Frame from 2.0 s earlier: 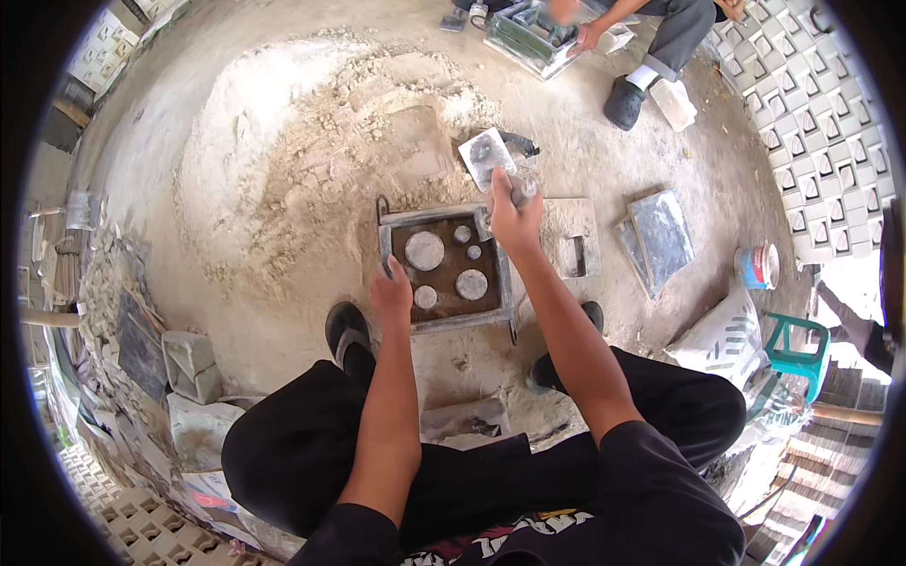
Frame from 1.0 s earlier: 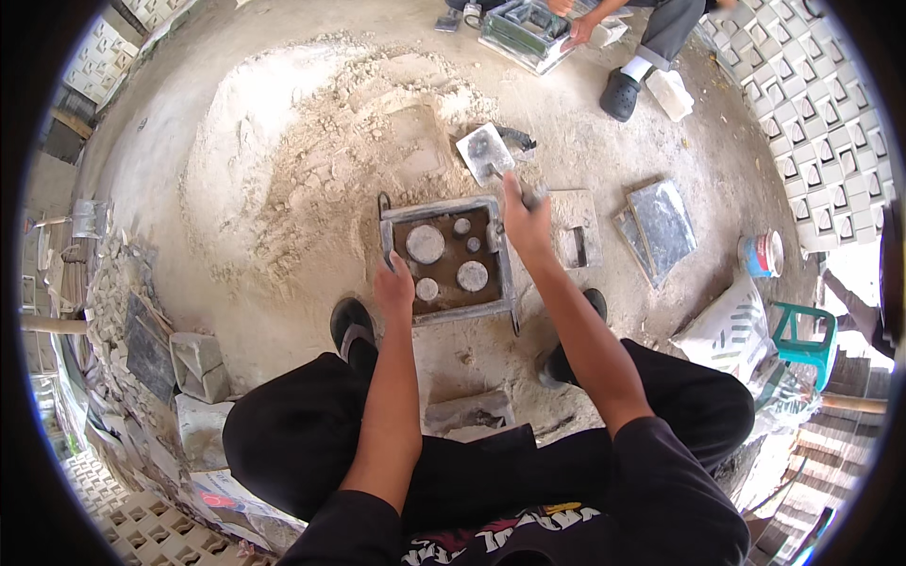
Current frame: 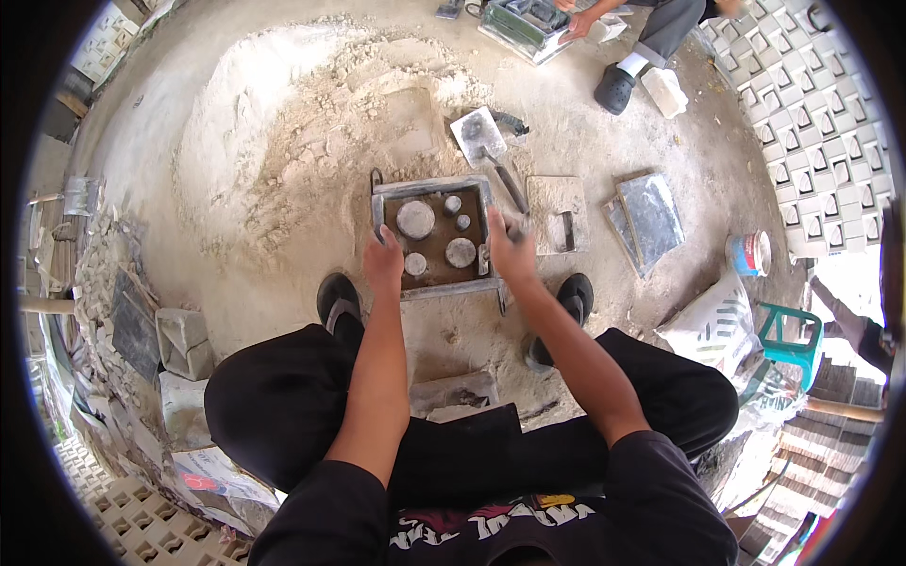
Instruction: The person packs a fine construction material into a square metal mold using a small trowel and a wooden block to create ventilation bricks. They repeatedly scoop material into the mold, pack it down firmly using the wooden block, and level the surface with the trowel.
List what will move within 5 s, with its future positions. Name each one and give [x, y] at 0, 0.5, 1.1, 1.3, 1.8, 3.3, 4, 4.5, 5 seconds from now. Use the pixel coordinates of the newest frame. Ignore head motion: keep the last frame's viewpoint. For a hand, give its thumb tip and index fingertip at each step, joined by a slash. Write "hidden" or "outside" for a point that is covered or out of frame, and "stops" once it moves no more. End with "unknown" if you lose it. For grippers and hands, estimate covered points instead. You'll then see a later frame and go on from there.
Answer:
metal hand tamper: [510, 236] [513, 252] [513, 203] [513, 207] [506, 192] [506, 151] [509, 200] [512, 218] [516, 243]
right hand: [492, 210]/[490, 237] [490, 225]/[492, 252] [497, 180]/[494, 203] [504, 176]/[496, 195] [483, 166]/[481, 176] [494, 132]/[492, 161] [497, 165]/[495, 188] [493, 193]/[493, 221] [495, 216]/[493, 245]

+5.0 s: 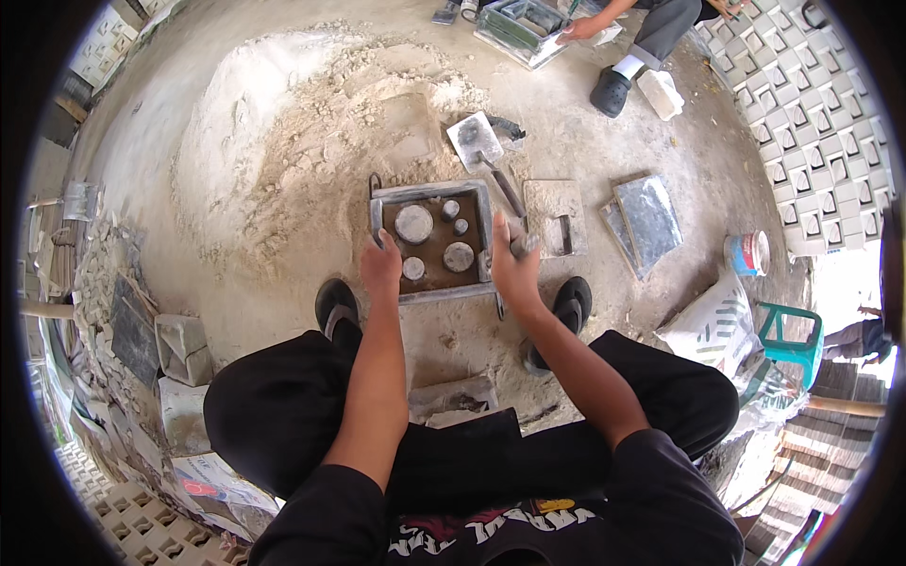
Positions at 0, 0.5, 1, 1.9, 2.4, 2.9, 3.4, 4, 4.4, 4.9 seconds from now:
metal hand tamper: [515, 249] [517, 245] [521, 229] [524, 184] [507, 180] [505, 241] [510, 234] [512, 257] [483, 260] [475, 258]
right hand: [494, 222]/[493, 252] [499, 221]/[496, 253] [509, 206]/[507, 237] [505, 159]/[500, 187] [498, 160]/[494, 187] [481, 210]/[487, 243] [491, 214]/[494, 246] [495, 229]/[494, 265] [461, 225]/[464, 260] [448, 230]/[456, 267]

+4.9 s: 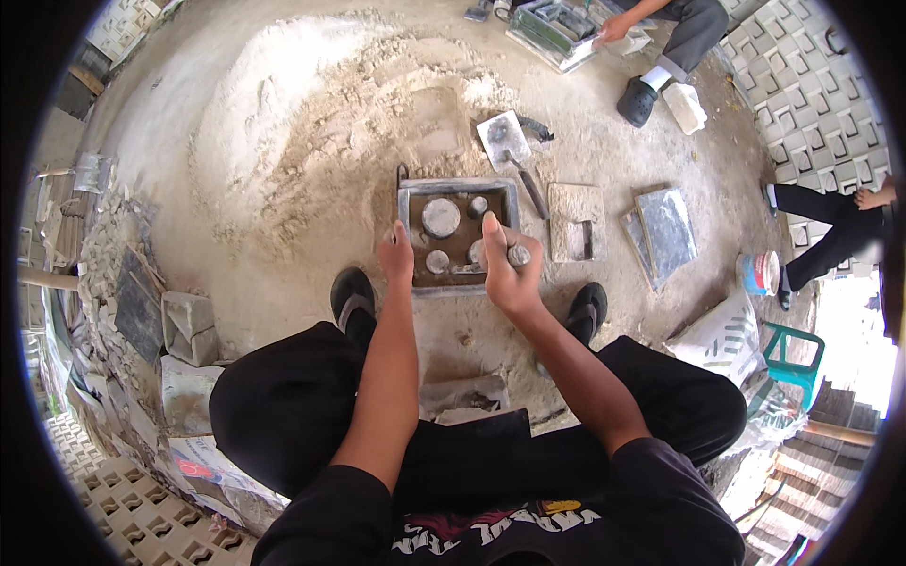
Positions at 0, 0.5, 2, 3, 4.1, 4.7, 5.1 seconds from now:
metal hand tamper: [514, 255] [529, 245] [532, 270] [479, 273] [516, 261] [492, 245] [466, 196]
left hand: [403, 222]/[405, 234] [406, 216]/[407, 232] [410, 217]/[408, 232] [389, 242]/[420, 244] [397, 235]/[406, 242] [410, 238]/[409, 243] [412, 237]/[407, 242]
right hand: [490, 224]/[494, 262] [511, 219]/[512, 259] [513, 239]/[519, 272] [451, 242]/[451, 268] [489, 232]/[496, 265] [480, 206]/[476, 244] [442, 185]/[447, 215]

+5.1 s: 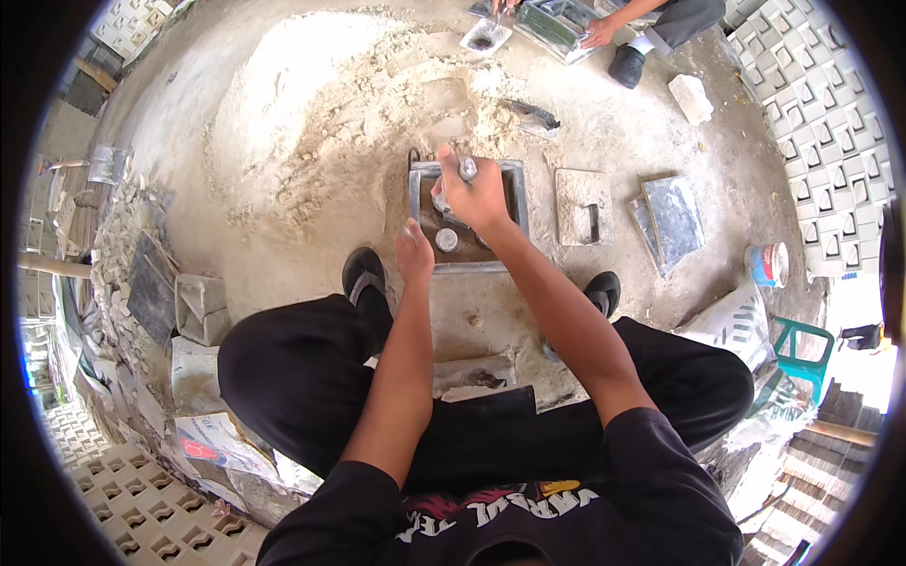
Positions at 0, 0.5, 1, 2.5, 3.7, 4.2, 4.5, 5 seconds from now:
metal hand tamper: [464, 173] [500, 174] [482, 198] [515, 231] [475, 238] [510, 252] [549, 245] [519, 226]
left hand: [416, 221]/[412, 228] [418, 223]/[411, 233] [415, 225]/[411, 234] [408, 227]/[411, 235] [399, 230]/[404, 233] [443, 227]/[426, 218] [443, 223]/[425, 219] [411, 223]/[412, 232]
right hand: [441, 163]/[447, 192] [464, 168]/[469, 176] [461, 204]/[467, 207] [486, 211]/[494, 236] [453, 223]/[452, 231] [503, 225]/[506, 245] [539, 225]/[538, 247] [502, 206]/[504, 230]

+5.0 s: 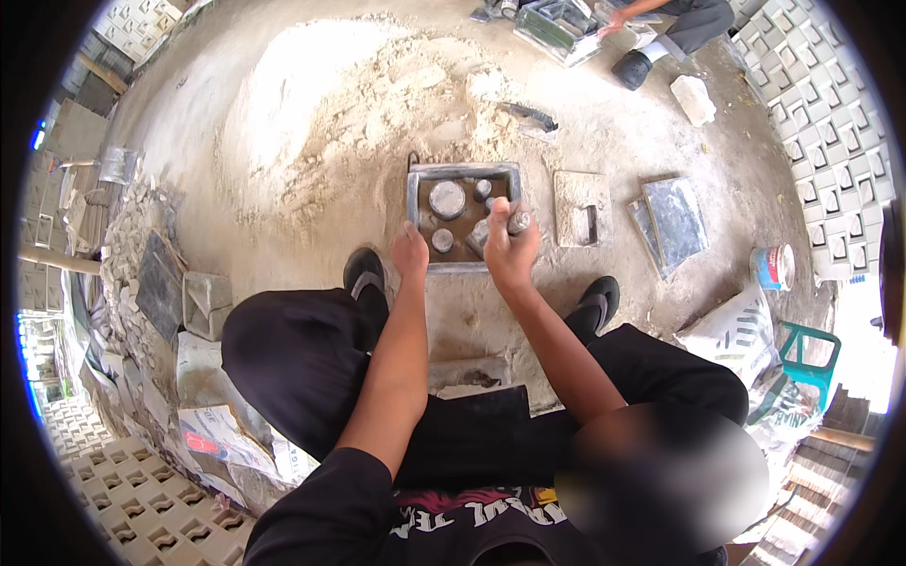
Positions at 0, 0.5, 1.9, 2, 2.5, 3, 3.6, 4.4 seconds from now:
metal hand tamper: [514, 224] [483, 193] [508, 168] [498, 172] [512, 182] [520, 178] [478, 149] [519, 135]
right hand: [496, 203]/[499, 228] [456, 176]/[466, 205] [497, 138]/[490, 173] [490, 141]/[485, 175] [495, 152]/[491, 189] [498, 152]/[497, 186] [448, 144]/[460, 159] [484, 131]/[491, 142]

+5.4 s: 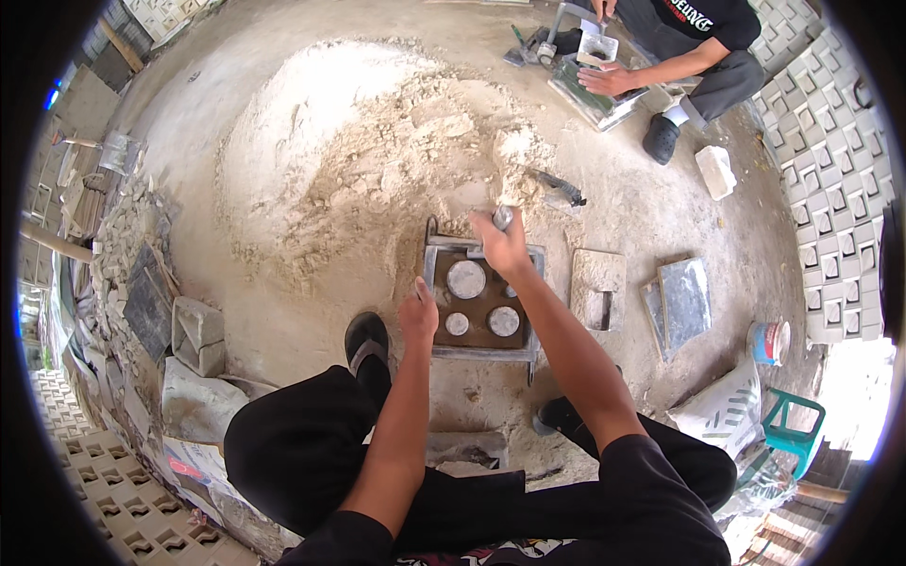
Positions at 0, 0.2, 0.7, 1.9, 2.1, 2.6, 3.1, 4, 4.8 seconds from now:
metal hand tamper: [500, 221] [480, 216] [491, 195] [474, 252] [465, 285] [486, 299] [474, 341] [470, 278] [469, 206]
left hand: [422, 279]/[424, 303] [422, 278]/[426, 304] [418, 283]/[427, 306] [400, 287]/[423, 295] [391, 290]/[419, 293] [388, 289]/[417, 290] [401, 283]/[426, 297] [419, 283]/[425, 296] [416, 268]/[426, 283]
right hand: [471, 217]/[476, 230] [452, 208]/[458, 226] [462, 174]/[461, 209] [446, 224]/[445, 257] [448, 255]/[450, 288] [462, 274]/[461, 306] [451, 308]/[456, 339] [455, 251]/[453, 286] [451, 191]/[455, 217]

